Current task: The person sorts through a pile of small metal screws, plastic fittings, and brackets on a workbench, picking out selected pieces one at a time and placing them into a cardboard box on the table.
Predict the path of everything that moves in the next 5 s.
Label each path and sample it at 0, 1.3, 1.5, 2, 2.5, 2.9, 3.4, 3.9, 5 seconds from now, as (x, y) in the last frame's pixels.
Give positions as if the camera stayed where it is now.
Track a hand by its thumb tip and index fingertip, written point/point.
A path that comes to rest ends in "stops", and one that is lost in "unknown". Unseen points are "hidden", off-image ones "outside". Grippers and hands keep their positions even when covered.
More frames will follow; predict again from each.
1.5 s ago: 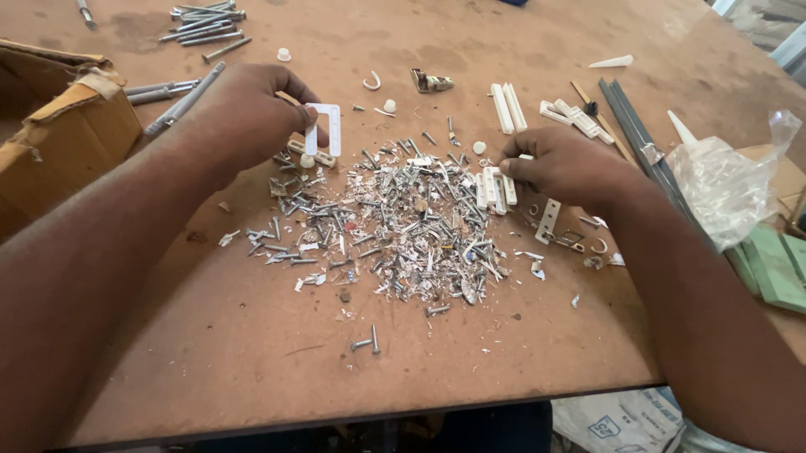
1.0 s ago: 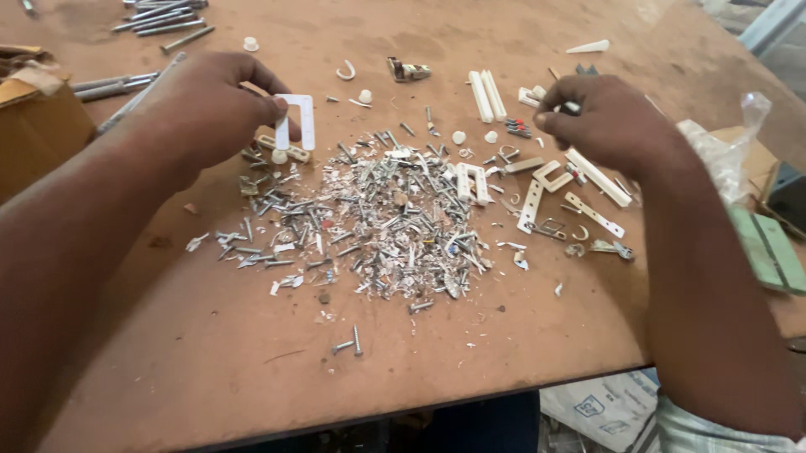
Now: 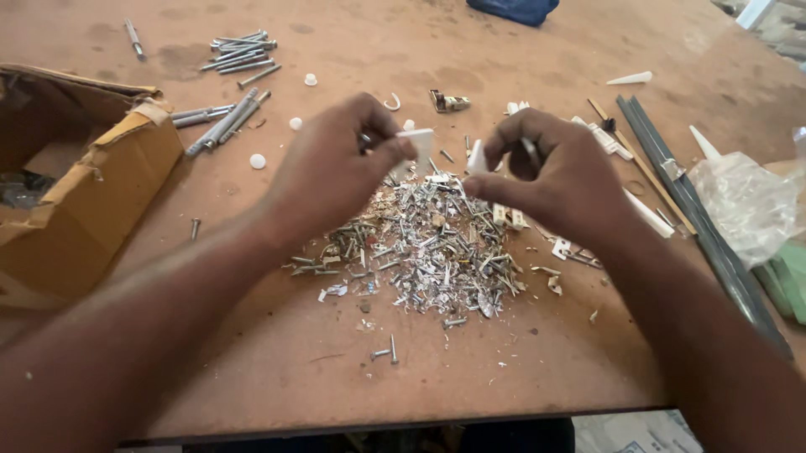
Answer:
white U-shaped plastic shim: (417, 147) (444, 190) (449, 190) (412, 155) (413, 152) (441, 185) (452, 193) (461, 186) (428, 144)
thick cream U-shaped plastic shim: (508, 216) (508, 216) (508, 216) (508, 216) (510, 203) (479, 176) (459, 193) hidden (411, 233)
left hand: (409, 144)/(392, 145) (446, 168)/(426, 154) (456, 177)/(432, 159) (421, 163)/(403, 138) (421, 169)/(407, 149) (443, 178)/(447, 172) (457, 185)/(464, 180) (466, 208)/(465, 186) (432, 176)/(430, 131)
right hand: (479, 193)/(500, 170) (439, 232)/(435, 143) (444, 226)/(439, 145) (525, 224)/(512, 183) (510, 232)/(516, 181) (483, 217)/(487, 141) (462, 221)/(466, 153) (469, 207)/(473, 158) (420, 263)/(411, 213)

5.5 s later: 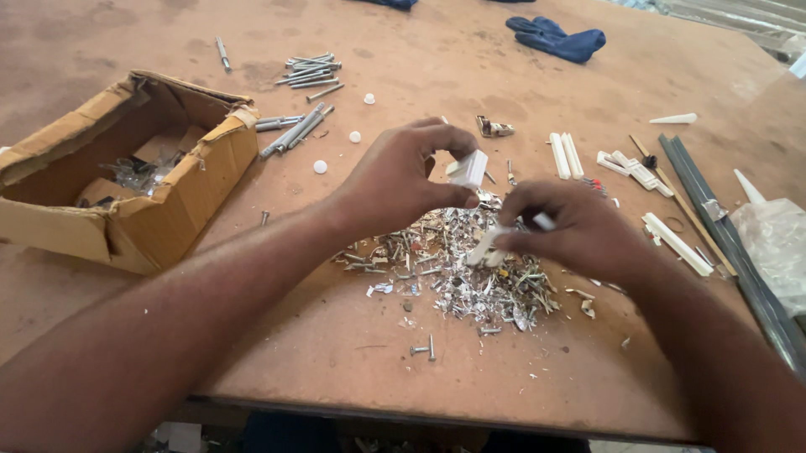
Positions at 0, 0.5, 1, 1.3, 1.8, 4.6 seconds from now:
white U-shaped plastic shim: (469, 170) (491, 207) (486, 220) (475, 230) (475, 259) (20, 132)
thick cream U-shaped plastic shim: (486, 248) (499, 205) (487, 221) (478, 233) (480, 259) hidden
left hand: (472, 202)/(471, 157) (478, 229)/(476, 190) (478, 240)/(476, 204) (481, 263)/(470, 225) (482, 284)/(470, 260) outside
right hand: (504, 245)/(506, 226) (516, 199)/(529, 188) (491, 209)/(499, 195) (501, 254)/(477, 214) (488, 272)/(468, 245) (561, 171)/(571, 135)

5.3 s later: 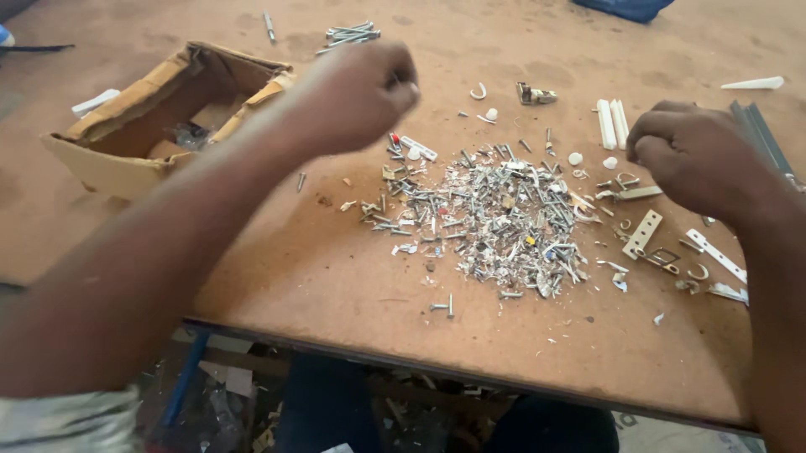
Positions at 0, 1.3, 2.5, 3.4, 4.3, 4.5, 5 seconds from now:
white plastic strip fitting: (419, 148) (513, 146) (516, 168) (451, 114) (513, 175) (513, 180) (509, 183)
flat grey-white plastic strip: (639, 193) (525, 172) (518, 170) (453, 113) (514, 178) (513, 183) (513, 186)
left hand: (410, 93)/(405, 92) (510, 162)/(510, 158) (511, 190)/(511, 179) (454, 140)/(446, 133) (503, 206)/(500, 195) (505, 208)/(503, 199) (516, 197)/(510, 191)
right hand: (651, 141)/(638, 151) (556, 172)/(551, 156) (534, 171)/(543, 137) (656, 182)/(658, 172) (514, 207)/(530, 178) (513, 206)/(528, 171) (517, 200)/(516, 150)

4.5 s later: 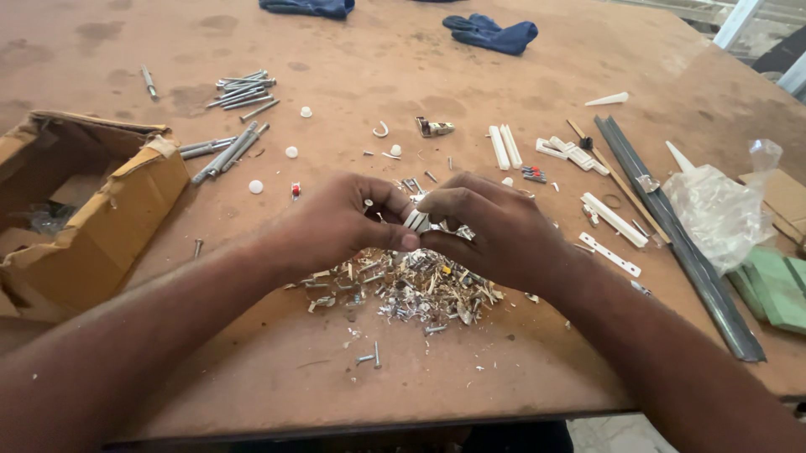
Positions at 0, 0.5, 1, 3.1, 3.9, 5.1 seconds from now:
white plastic strip fitting: (414, 219) (412, 223) (415, 217) hidden outside outside
left hand: (415, 246)/(412, 235) (421, 234)/(417, 227) (424, 224)/(417, 218) outside (6, 200)/(32, 174) (299, 225)/(289, 228)
right hand: (420, 243)/(426, 209) (424, 236)/(413, 191) (415, 257)/(410, 186) (442, 190)/(452, 149) (452, 202)/(458, 155) (457, 227)/(452, 192)

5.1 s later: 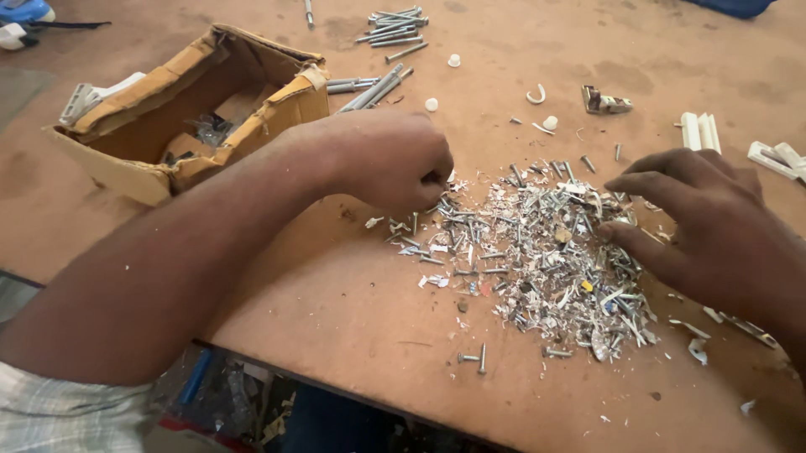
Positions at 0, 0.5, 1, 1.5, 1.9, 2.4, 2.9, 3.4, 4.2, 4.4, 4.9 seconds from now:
left hand: (426, 190)/(413, 191) (439, 181)/(426, 181) (439, 141)/(431, 143) (405, 170)/(420, 171) (405, 173)/(406, 175) (349, 70)/(390, 77) (525, 188)/(512, 177) (527, 193)/(519, 188) (559, 195)/(557, 176) (477, 77)/(489, 32) (304, 56)/(293, 23)
right hand: (610, 237)/(617, 191) (619, 232)/(626, 185) (618, 224)/(632, 182) (626, 219)/(642, 174) (625, 221)/(644, 179) (595, 212)/(587, 192) (581, 219)/(583, 206) (635, 187)/(646, 182) (596, 221)/(605, 202) (643, 201)/(655, 183) (665, 196)/(675, 176)

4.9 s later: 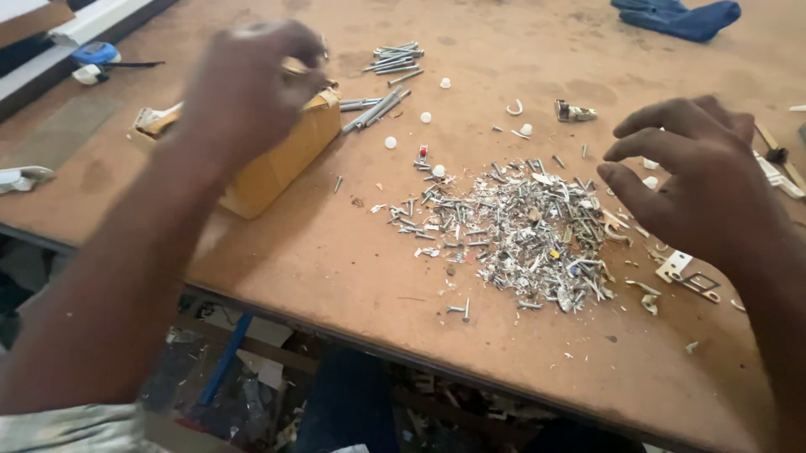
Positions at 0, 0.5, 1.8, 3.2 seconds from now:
silver metal screw: hidden hidden (556, 168) (528, 187)
left hand: (324, 76)/(316, 53) (434, 162)/(436, 162) (476, 205)/(529, 203) (524, 199)/(561, 182)
right hand: (613, 176)/(620, 160) (608, 184)/(614, 168) (591, 192)/(568, 182) (547, 197)/(545, 181)

